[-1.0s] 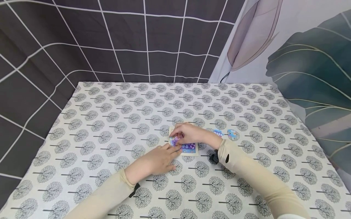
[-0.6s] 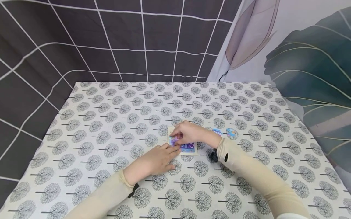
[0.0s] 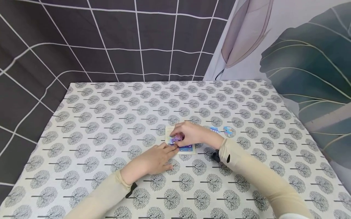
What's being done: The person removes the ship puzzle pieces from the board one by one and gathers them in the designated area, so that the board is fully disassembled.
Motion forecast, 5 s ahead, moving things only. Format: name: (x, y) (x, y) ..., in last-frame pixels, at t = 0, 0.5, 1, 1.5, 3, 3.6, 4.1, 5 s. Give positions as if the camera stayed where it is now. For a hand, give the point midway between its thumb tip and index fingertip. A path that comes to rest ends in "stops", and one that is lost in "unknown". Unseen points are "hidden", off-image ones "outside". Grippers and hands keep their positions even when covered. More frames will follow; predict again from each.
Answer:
purple and blue puzzle piece: (175, 140) (184, 142) (194, 141) (203, 143) (204, 144) (205, 144) (202, 145) (202, 145)
left hand: (179, 158) (179, 159) (180, 159) (180, 159) (180, 158) (181, 155) (189, 155) (189, 157)
right hand: (175, 141) (184, 144) (195, 144) (204, 146) (205, 145) (205, 146) (206, 141) (191, 137)

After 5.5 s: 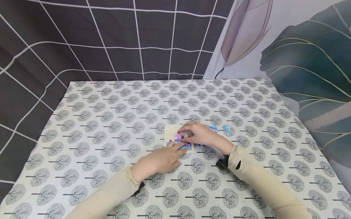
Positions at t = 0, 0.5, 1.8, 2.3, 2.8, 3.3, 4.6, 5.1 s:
pink puzzle piece: (179, 136) (179, 136) (179, 136) (179, 136) (178, 135) (178, 136) (183, 135) (197, 134)
right hand: (182, 136) (180, 138) (181, 138) (180, 137) (180, 138) (180, 138) (186, 135) (200, 136)

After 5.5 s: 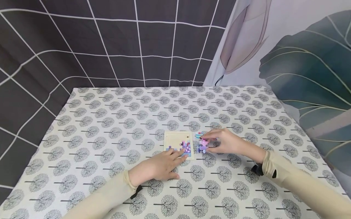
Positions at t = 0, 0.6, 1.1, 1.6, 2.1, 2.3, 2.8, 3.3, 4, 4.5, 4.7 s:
pink puzzle piece: (203, 144) (216, 147) (218, 149) (218, 150) (217, 148) (216, 149) stops
right hand: (207, 145) (218, 150) (220, 152) (220, 151) (219, 151) (219, 151) (219, 149) (210, 145) (192, 145) (185, 146) (185, 146)

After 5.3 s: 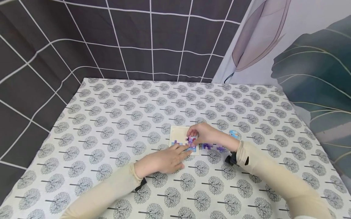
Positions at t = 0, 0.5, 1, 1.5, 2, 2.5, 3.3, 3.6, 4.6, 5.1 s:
dark purple and pink puzzle piece: (191, 140) (190, 139) (190, 140) (191, 139) (193, 137) (201, 138) (217, 144) (224, 146) (237, 147) (238, 148)
right hand: (192, 142) (193, 140) (195, 141) (193, 140) (195, 138) (205, 139) (222, 146) (228, 148) (239, 148) (241, 150)

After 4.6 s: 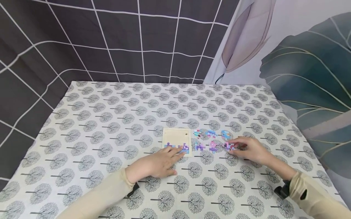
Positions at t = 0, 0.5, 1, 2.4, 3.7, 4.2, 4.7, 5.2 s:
right hand: (231, 148) (233, 149) (233, 149) (206, 141) (173, 141) (168, 146) stops

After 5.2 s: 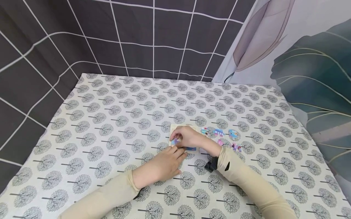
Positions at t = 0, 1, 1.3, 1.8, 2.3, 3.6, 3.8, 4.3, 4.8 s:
blue corner puzzle piece: (174, 142) (175, 142) (176, 142) (176, 143) (177, 142) (191, 149) (196, 150) (205, 154) (209, 158)
left hand: (187, 163) (187, 163) (186, 163) (182, 162) (179, 162) (180, 161) (182, 161) (183, 159) (182, 157)
right hand: (175, 145) (175, 145) (176, 145) (176, 145) (178, 146) (193, 148) (198, 149) (207, 155) (211, 159)

